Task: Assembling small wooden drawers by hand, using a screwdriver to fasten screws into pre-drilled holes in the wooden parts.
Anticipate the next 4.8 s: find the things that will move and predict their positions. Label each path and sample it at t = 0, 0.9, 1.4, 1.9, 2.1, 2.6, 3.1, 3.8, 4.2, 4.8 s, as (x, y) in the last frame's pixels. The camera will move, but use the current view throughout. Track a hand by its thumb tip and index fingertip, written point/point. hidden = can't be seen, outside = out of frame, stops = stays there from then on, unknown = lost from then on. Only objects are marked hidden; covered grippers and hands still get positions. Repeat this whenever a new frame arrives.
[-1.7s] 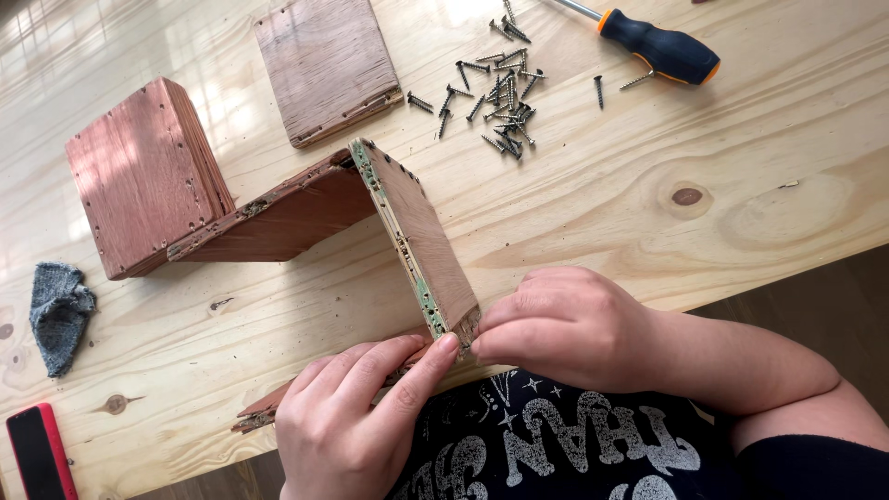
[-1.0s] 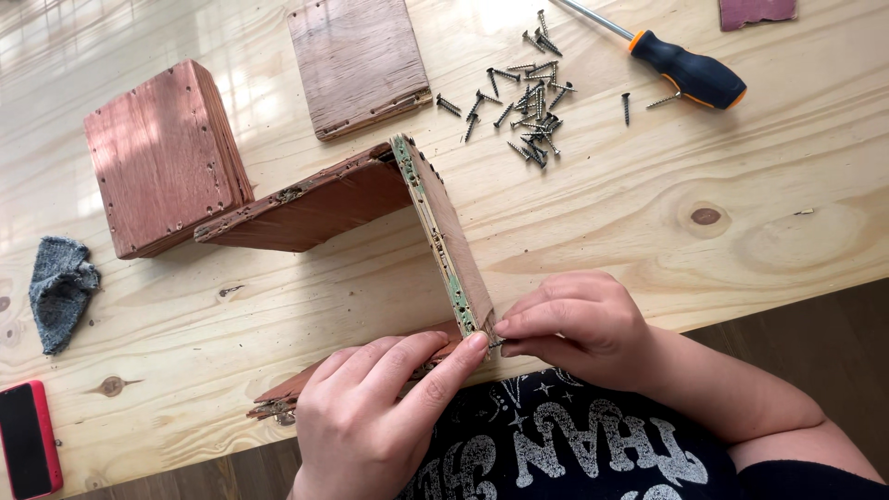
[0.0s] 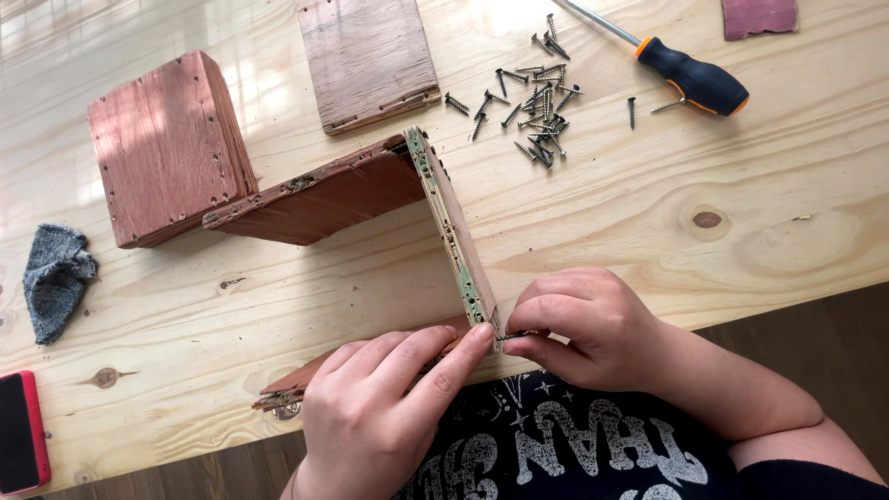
left hand: (456, 356)/(484, 329) (454, 358)/(480, 332) (452, 360)/(478, 329) (454, 360)/(483, 332) (453, 358)/(482, 331) (449, 363)/(479, 335) (447, 362)/(480, 333) (447, 368)/(476, 332) (438, 364)/(473, 328) (441, 364)/(477, 330)
right hand: (506, 345)/(512, 331) (509, 332)/(528, 345) (503, 336)/(526, 343) (507, 345)/(521, 335) (513, 355)/(523, 334) (513, 349)/(525, 335) (513, 349)/(525, 334) (515, 334)/(527, 343) (515, 340)/(517, 340) (509, 342)/(518, 344)

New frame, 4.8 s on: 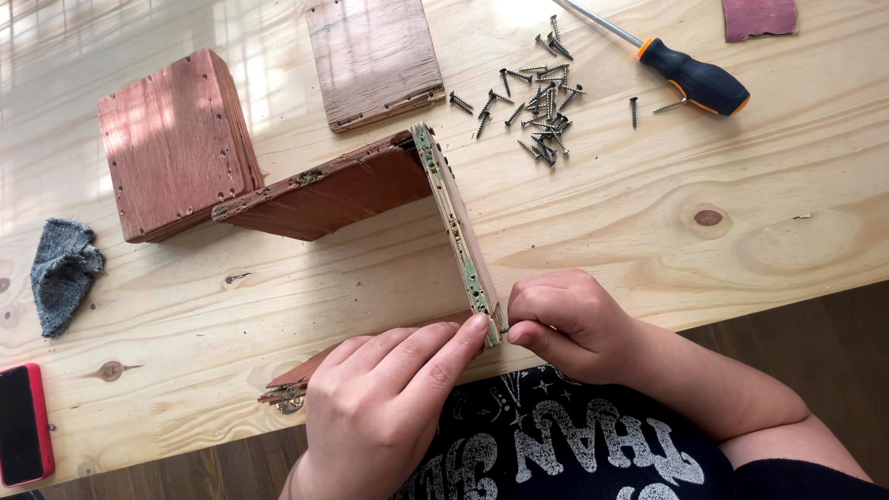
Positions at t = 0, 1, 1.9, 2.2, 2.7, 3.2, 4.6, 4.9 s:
black and orange screwdriver: (661, 57) (661, 57) (661, 57) (661, 57) (661, 57) (661, 57) (741, 127) (793, 227)
right hand: (512, 334)/(520, 337) (513, 335)/(499, 331) (509, 337)/(497, 332) (504, 344)/(497, 321) (502, 346)/(503, 321) (672, 128)/(716, 42) (834, 159)/(828, 123) (888, 222)/(853, 199)

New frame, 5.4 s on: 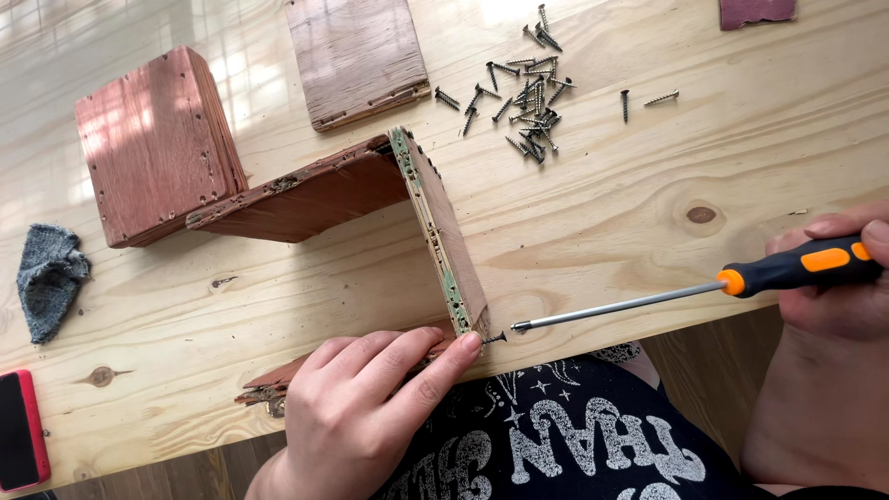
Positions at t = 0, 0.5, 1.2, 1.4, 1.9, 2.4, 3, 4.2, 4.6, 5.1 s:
black and orange screwdriver: (743, 279) (732, 280) (719, 269) (730, 270) (749, 261) (754, 274) (754, 283) (728, 269) (727, 273) (734, 275)
right hand: (867, 230)/(819, 240) (849, 228)/(800, 238) (844, 216)/(796, 226) (852, 253)/(840, 211) (888, 235)/(822, 218) outside/(853, 204) (837, 294)/(858, 282) (883, 233)/(817, 214) (869, 226)/(801, 213) (884, 225)/(820, 229)

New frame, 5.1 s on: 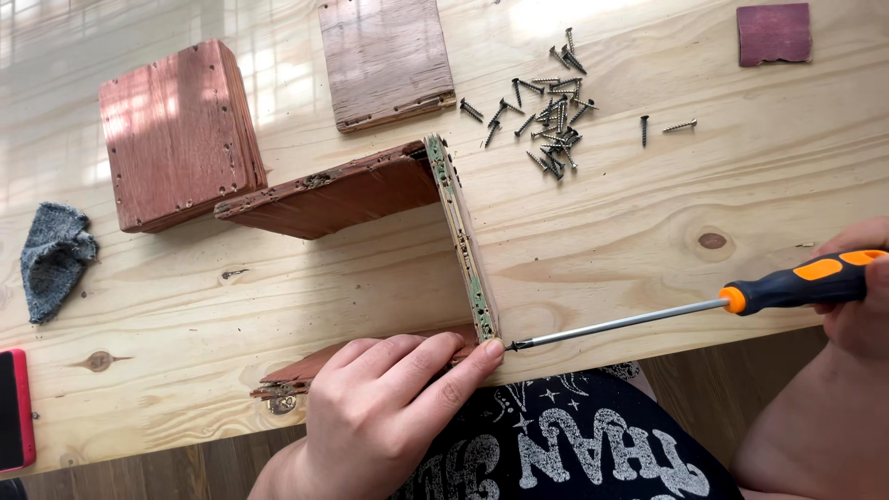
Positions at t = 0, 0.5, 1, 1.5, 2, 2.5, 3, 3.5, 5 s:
right hand: (886, 260)/(822, 260) outside/(810, 257) (888, 251)/(813, 244) outside/(813, 261) outside/(832, 224) (857, 277)/(840, 223) outside/(847, 242) outside/(836, 252) outside/(833, 250)

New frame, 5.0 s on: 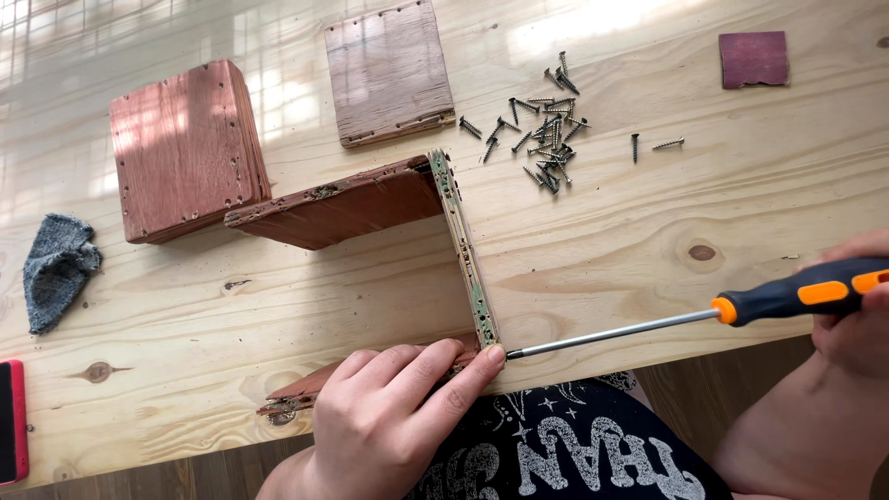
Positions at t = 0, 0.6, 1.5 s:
black and orange screwdriver: (736, 308) (717, 299) (713, 112)
left hand: (466, 365)/(496, 348) (462, 372)/(496, 350) (444, 376)/(506, 349)
right hand: (868, 274)/(815, 259) (841, 280)/(801, 258) (731, 180)/(741, 126)

